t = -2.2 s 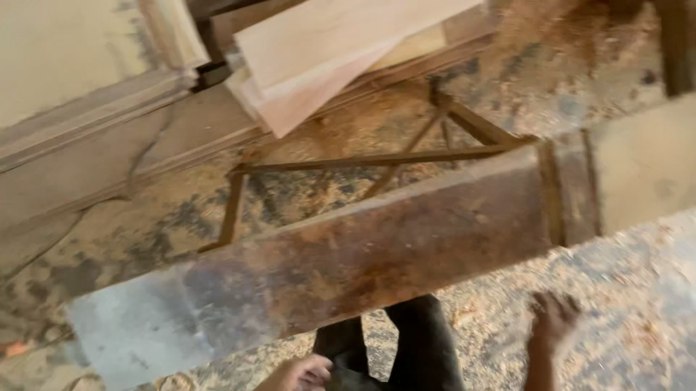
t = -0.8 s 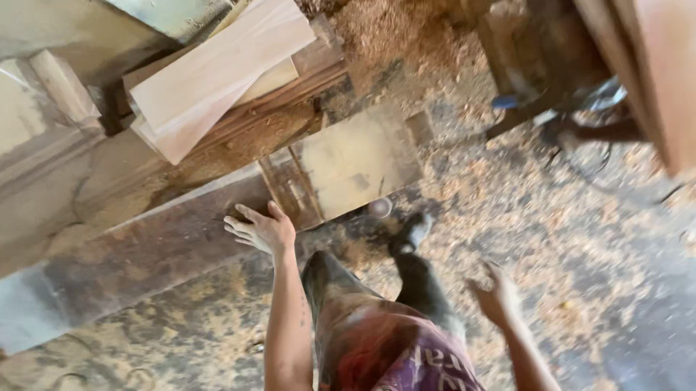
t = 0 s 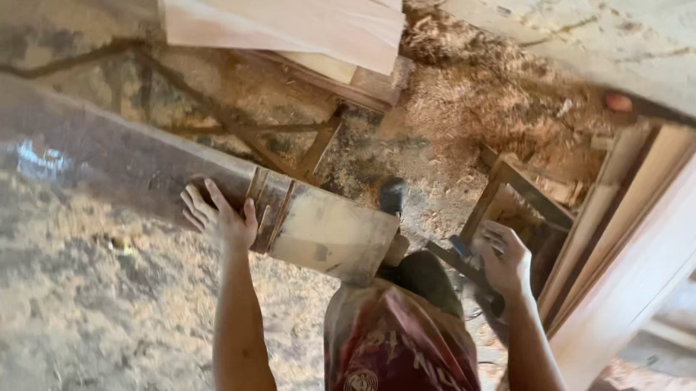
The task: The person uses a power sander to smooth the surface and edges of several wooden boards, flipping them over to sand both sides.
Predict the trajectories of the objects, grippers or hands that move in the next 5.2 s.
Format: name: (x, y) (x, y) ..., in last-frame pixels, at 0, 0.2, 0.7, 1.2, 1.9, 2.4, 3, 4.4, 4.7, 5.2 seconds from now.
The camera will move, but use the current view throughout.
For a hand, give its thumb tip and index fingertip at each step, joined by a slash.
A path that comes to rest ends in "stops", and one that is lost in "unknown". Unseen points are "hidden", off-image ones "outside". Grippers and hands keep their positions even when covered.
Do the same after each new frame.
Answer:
stack of pale wooden boards: (288, 24) (288, 24) (288, 24) (288, 24) (329, 22) (318, 23) (303, 32) (290, 58) (295, 64) (297, 61)
left hand: (250, 200)/(206, 182) (250, 200)/(205, 182) (294, 166)/(259, 183) (355, 86)/(347, 93) (329, 52)/(327, 82) (330, 55)/(328, 81) (273, 41)/(268, 61) (323, 78)/(314, 93) (327, 77)/(326, 89) (326, 77)/(323, 85)
right hand: (479, 239)/(487, 223) (491, 201)/(496, 187) (484, 27)/(484, 23) outside outside (351, 26)/(355, 11) (296, 3)/outside (331, 51)/(338, 18) (340, 38)/(345, 32) outside

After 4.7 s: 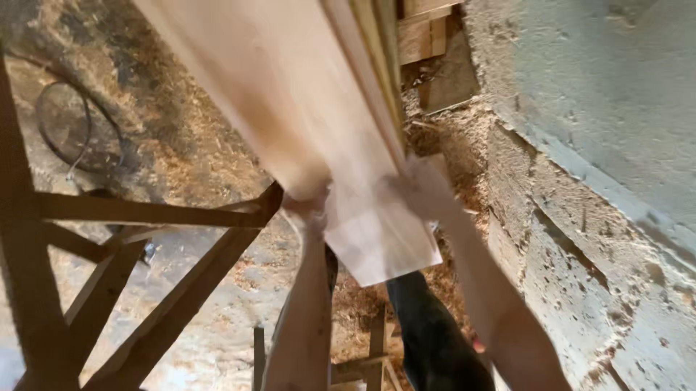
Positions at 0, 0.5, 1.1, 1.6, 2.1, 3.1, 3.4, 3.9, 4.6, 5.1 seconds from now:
stack of pale wooden boards: (304, 103) (314, 95) (312, 87) (307, 92) (311, 101) (319, 122) (316, 119) (331, 111) (343, 108) (368, 99)
narrow tan wooden plank: (430, 7) outside outside outside (445, 22) (457, 62) stops
left hand: (323, 176)/(307, 174) (322, 174)/(309, 168) (334, 171)/(314, 172) (329, 171)/(313, 174) (330, 172)/(309, 173) (332, 172)/(298, 165) (321, 177)/(293, 153) (333, 166)/(283, 144) (335, 172)/(296, 161) (369, 159)/(333, 154)
right hand: (388, 178)/(400, 161) outside outside (436, 4)/outside (421, 94)/(461, 53) (410, 186)/(417, 156) (392, 192)/(416, 155) (382, 203)/(408, 172) (392, 170)/(407, 143) (421, 157)/(442, 129)

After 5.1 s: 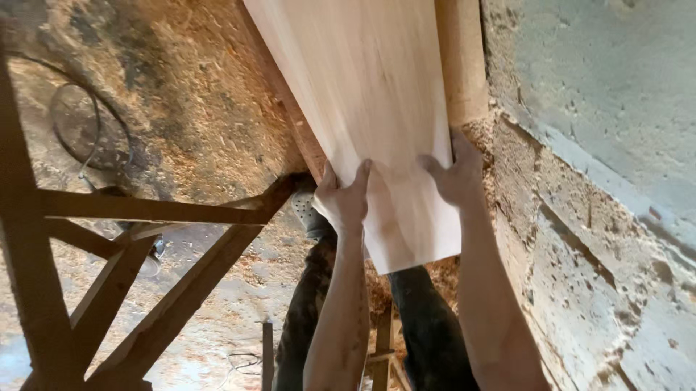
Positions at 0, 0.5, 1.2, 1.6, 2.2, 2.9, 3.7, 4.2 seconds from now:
stack of pale wooden boards: (370, 103) (409, 96) (417, 113) (423, 109) (426, 68) stops
left hand: (368, 162)/(333, 158) (389, 133)/(354, 120) (400, 154)/(369, 141) (412, 163)/(370, 145) (344, 352)/(334, 321) outside outside outside
right hand: (420, 160)/(441, 132) (443, 140)/(469, 107) (496, 223)/(468, 204) (500, 214)/(475, 192) (484, 330)/(506, 320) outside outside outside

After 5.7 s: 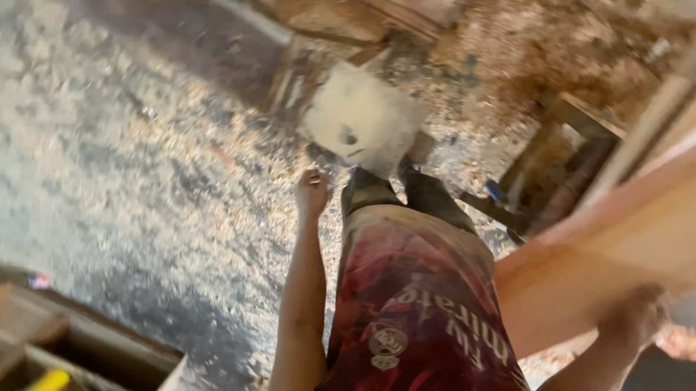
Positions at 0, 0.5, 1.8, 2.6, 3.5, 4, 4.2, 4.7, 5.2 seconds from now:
orange-streaked wooden board: (609, 255) (520, 104) outside outside outside outside outside outside (155, 3)
handheld disc sander: (333, 142) (333, 142) (333, 142) (333, 142) (254, 259) (200, 211) (174, 192) (153, 201) (179, 215)
left hand: (324, 175)/(317, 173) (269, 197)/(264, 199) (166, 92)/(161, 86) (275, 150)/(279, 143) (243, 256)/(258, 246) (130, 202)/(164, 193) (117, 25)/outside outside outside
right hand: (628, 282)/(644, 284) (521, 185)/(529, 199) (299, 176)/(318, 175) (342, 166)/(344, 172) (232, 280)/(243, 280) (148, 211)/(183, 193) (116, 186)/(153, 173) (110, 189)/(147, 183) (144, 207)/(177, 200)

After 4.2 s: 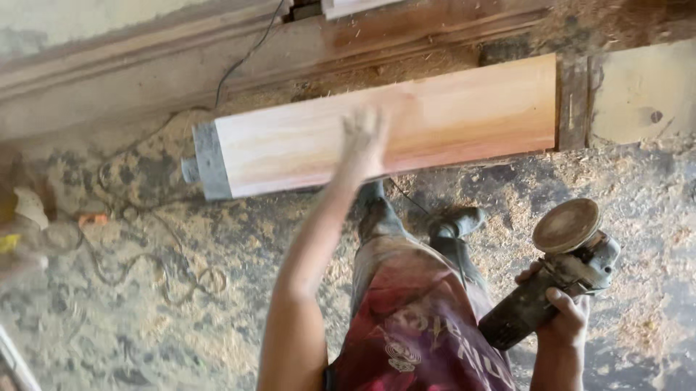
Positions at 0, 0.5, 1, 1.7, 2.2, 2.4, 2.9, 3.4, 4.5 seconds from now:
orange-streaked wooden board: (391, 125) (379, 132) (392, 139) (399, 136) (403, 140) (414, 138) (452, 124) stops
handheld disc sander: (552, 277) (546, 298) (569, 299) (587, 281) (580, 273) (579, 270) (571, 211) (533, 121) (296, 144)
left hand: (383, 173)/(389, 115) (345, 149)/(330, 94) (343, 165)/(339, 157) (357, 188)/(369, 155) (272, 167)/(219, 172) (285, 162)/(239, 163) (364, 160)/(340, 149) (528, 198)/(503, 165) (341, 174)/(307, 152)
right hand: (554, 295)/(552, 265) (550, 302)/(558, 278) (575, 303)/(577, 280) (609, 292)/(593, 264) (612, 289)/(585, 261) (602, 286)/(578, 256) (597, 221)/(564, 196) (552, 114)/(542, 98) (290, 149)/(314, 138)

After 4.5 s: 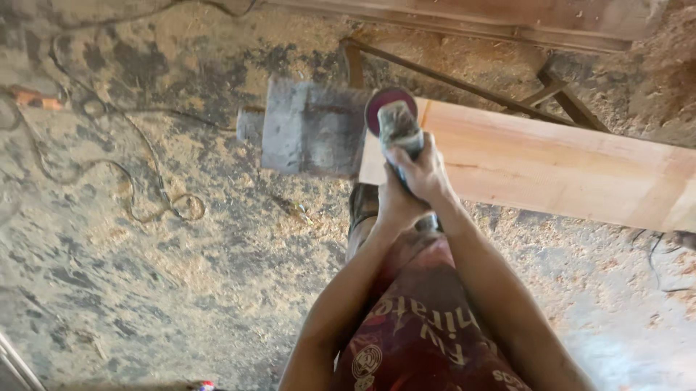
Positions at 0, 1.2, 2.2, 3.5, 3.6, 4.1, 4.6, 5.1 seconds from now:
handheld disc sander: (400, 141) (583, 153) (421, 130) (625, 172) (648, 177) (515, 138) (398, 120) (509, 155)
left hand: (448, 198)/(408, 153) (558, 223)/(546, 166) (453, 197)/(419, 142) (610, 242)/(589, 188) (619, 243)/(602, 189) (519, 211)/(495, 155) (441, 187)/(403, 129) (517, 225)/(492, 173)
right hand: (397, 149)/(416, 137) (583, 159)/(580, 153) (410, 137)/(431, 133) (631, 175)/(622, 170) (654, 179)/(643, 172) (512, 147)/(521, 142) (388, 131)/(412, 122) (504, 160)/(514, 157)

